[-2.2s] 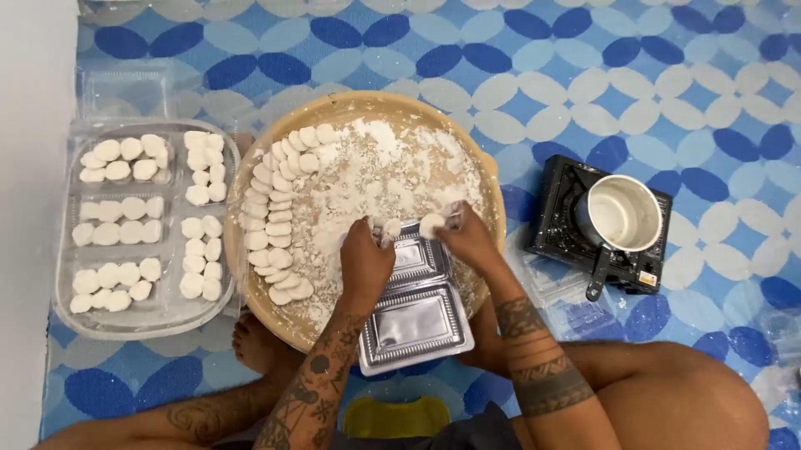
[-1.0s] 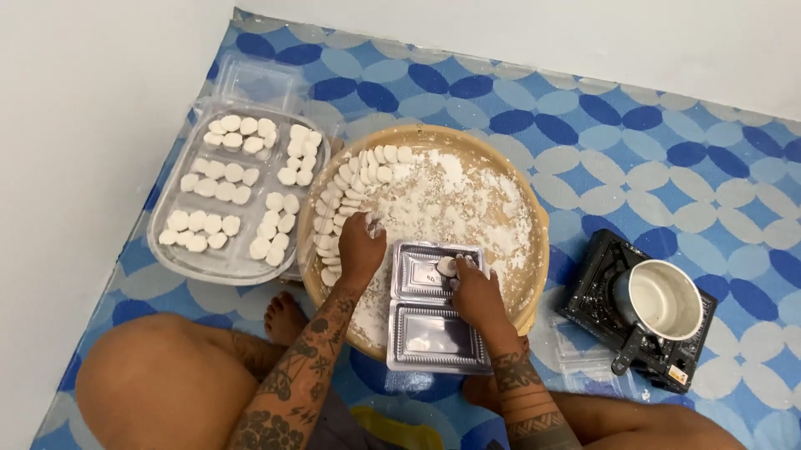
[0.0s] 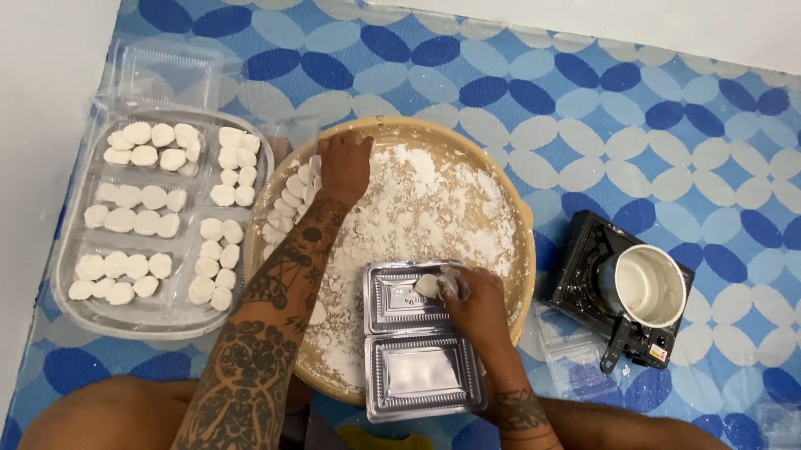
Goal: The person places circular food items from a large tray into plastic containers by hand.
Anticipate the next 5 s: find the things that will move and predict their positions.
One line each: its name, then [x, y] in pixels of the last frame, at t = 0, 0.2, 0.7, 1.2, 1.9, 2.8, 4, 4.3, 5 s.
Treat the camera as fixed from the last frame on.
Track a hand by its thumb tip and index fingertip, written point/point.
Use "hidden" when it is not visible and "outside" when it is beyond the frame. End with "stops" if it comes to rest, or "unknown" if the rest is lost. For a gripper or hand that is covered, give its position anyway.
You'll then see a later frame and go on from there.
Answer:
left hand: [364, 152]/[369, 141] [362, 171]/[366, 147] [393, 292]/[396, 251] [370, 232]/[347, 204] [363, 199]/[365, 173] [428, 314]/[438, 284] [334, 185]/[333, 166] [351, 206]/[342, 173] [401, 315]/[391, 307]
right hand: [443, 287]/[448, 270] [449, 274]/[460, 262] [415, 285]/[426, 274] [419, 286]/[425, 272] [445, 267]/[446, 258] [448, 303]/[449, 290] [435, 309]/[442, 293] [445, 295]/[447, 285] [419, 303]/[417, 294]

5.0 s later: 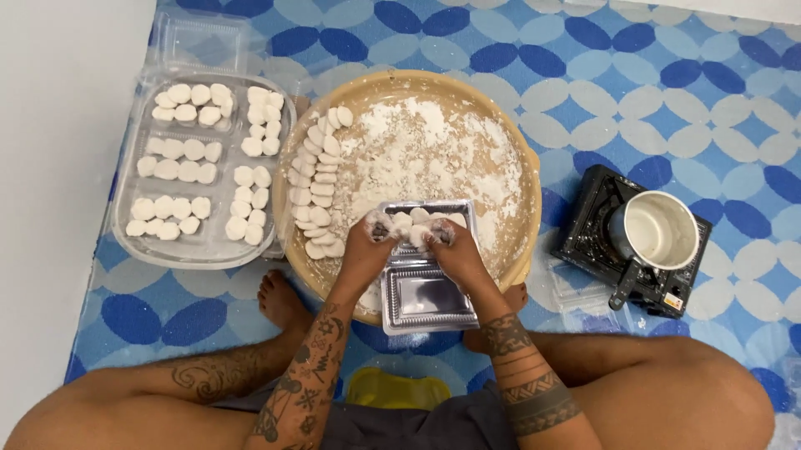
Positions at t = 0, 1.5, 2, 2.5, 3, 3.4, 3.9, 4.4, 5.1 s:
clear plastic clamshell container: [429, 265] [430, 265] [435, 265] [429, 269] [432, 288] [423, 225] [197, 143] [171, 136] [180, 139]
white round food disc: hidden [455, 225] [456, 224] [448, 223] [438, 230] [403, 175] hidden hidden hidden
left hand: [405, 234]/[396, 229] [398, 215]/[395, 204] [400, 216]/[406, 206] [387, 219]/[399, 191] [396, 239]/[391, 211] [364, 201]/[371, 205] [141, 191]/[146, 171] [207, 184]/[176, 185] [256, 128]/[235, 111]
right hand: [424, 235]/[422, 230] [472, 209]/[473, 200] [467, 215]/[477, 196] [456, 251]/[481, 252] [480, 286]/[496, 269] [495, 213]/[492, 202] [236, 87]/[241, 75] [211, 97]/[218, 59] [352, 118]/[343, 106]

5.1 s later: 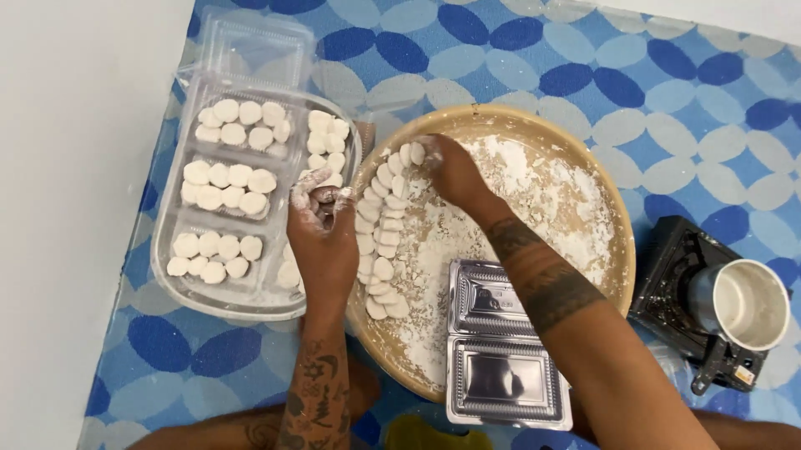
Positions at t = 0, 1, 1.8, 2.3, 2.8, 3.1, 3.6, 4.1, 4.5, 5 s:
white round food disc: hidden hidden hidden hidden [519, 284] [511, 288] [515, 290] [535, 288] stops
left hand: [347, 197]/[322, 172] [496, 256]/[476, 222] [501, 294]/[493, 278] [503, 292]/[504, 276] [492, 294]/[483, 265] [441, 225]/[422, 192] [414, 201]/[404, 185] [482, 278]/[473, 252] [409, 238]/[382, 209] [393, 191]/[373, 171]
right hand: [427, 158]/[417, 141] [500, 252]/[493, 224] [539, 293]/[535, 273] [517, 292]/[519, 272] [523, 290]/[543, 271] [513, 296]/[528, 288] [536, 293]/[541, 275] [481, 288]/[487, 264] [470, 282]/[472, 273] [471, 308]/[476, 290]

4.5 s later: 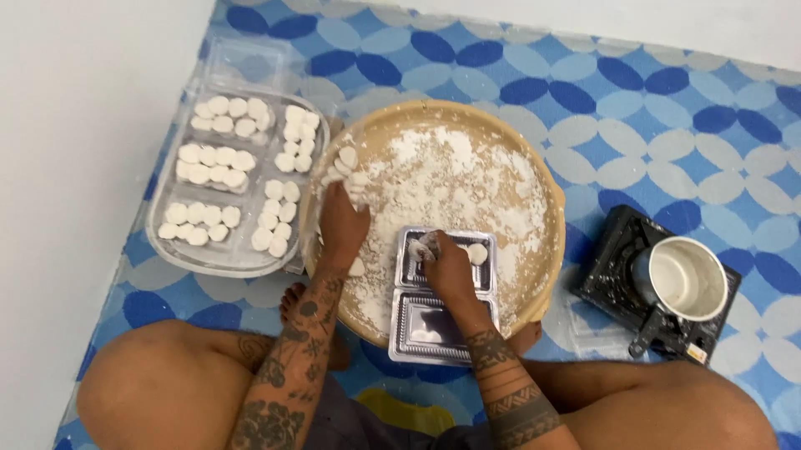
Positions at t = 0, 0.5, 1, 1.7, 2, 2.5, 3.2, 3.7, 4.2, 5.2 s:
left hand: [367, 208]/[344, 184] [358, 172]/[339, 154] [365, 175]/[358, 156] [427, 264]/[423, 243] [463, 278]/[460, 265] [455, 280]/[453, 269] [444, 282]/[443, 266] [369, 209]/[356, 179] [360, 194]/[354, 176] [404, 270]/[407, 260]
right hand: [423, 250]/[426, 243] [423, 273]/[429, 257] [434, 256]/[440, 248] [488, 264]/[493, 248] [478, 274]/[490, 265] [481, 278]/[473, 267] [472, 286]/[471, 270] [444, 257]/[446, 243] [447, 214]/[446, 208] [439, 281]/[437, 265]

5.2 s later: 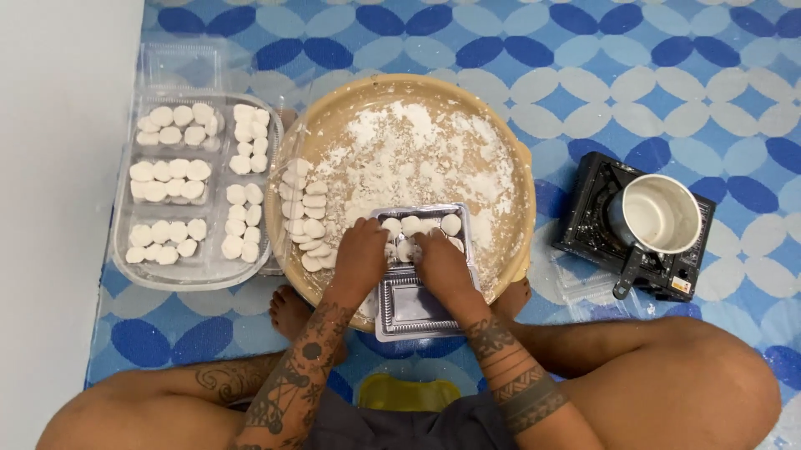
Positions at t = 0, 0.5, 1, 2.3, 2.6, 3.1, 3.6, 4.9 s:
clear plastic clamshell container: [423, 271] [425, 268] [425, 268] [423, 269] [425, 268] [422, 268] [412, 233] [161, 215]
white round food disc: [451, 224] [450, 224] [450, 225] [448, 226] [449, 226] [445, 219] [388, 175] hidden
left hand: [382, 253]/[384, 243] [383, 234]/[369, 216] [380, 228]/[373, 216] [403, 215]/[409, 197] [413, 220]/[420, 209] [401, 215]/[417, 192] [340, 206]/[335, 171] [140, 252]/[133, 263]
right hand: [419, 259]/[415, 243] [462, 229]/[470, 206] [460, 220]/[469, 202] [461, 219]/[467, 217] [459, 229]/[467, 208] [447, 238]/[458, 225] [470, 235]/[462, 200] [239, 156]/[256, 143]

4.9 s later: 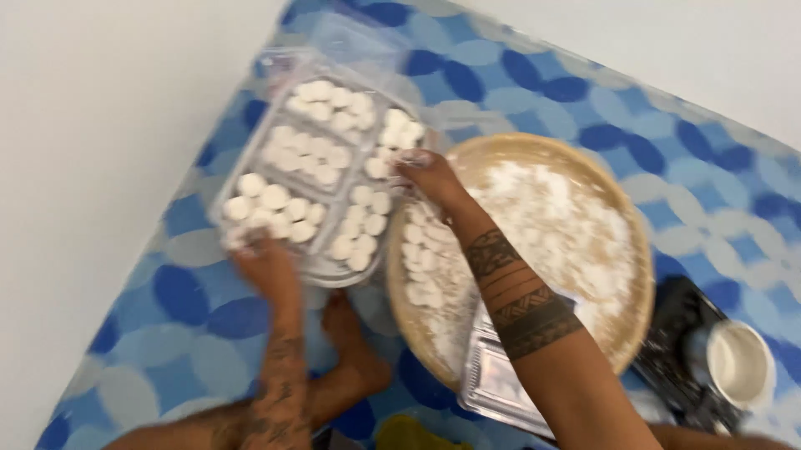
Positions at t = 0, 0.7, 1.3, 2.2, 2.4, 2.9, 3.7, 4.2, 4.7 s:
white round food disc: hidden hidden [534, 281] [551, 310] [542, 312] [539, 312] [534, 312] [534, 304] hidden
left hand: [258, 229]/[240, 234] [434, 227]/[428, 210] [506, 312]/[504, 294] [442, 253]/[442, 227] [429, 255]/[428, 234] [519, 279]/[513, 276] [454, 262]/[445, 257] [454, 250]/[448, 238] [539, 305]/[538, 291]
right hand: [387, 167]/[398, 156] [440, 235]/[434, 215] [542, 283]/[539, 276] [560, 318]/[561, 315] [547, 318]/[550, 316] [572, 318]/[576, 301] [543, 322]/[547, 304] [546, 334]/[535, 315] [538, 304]/[537, 293]

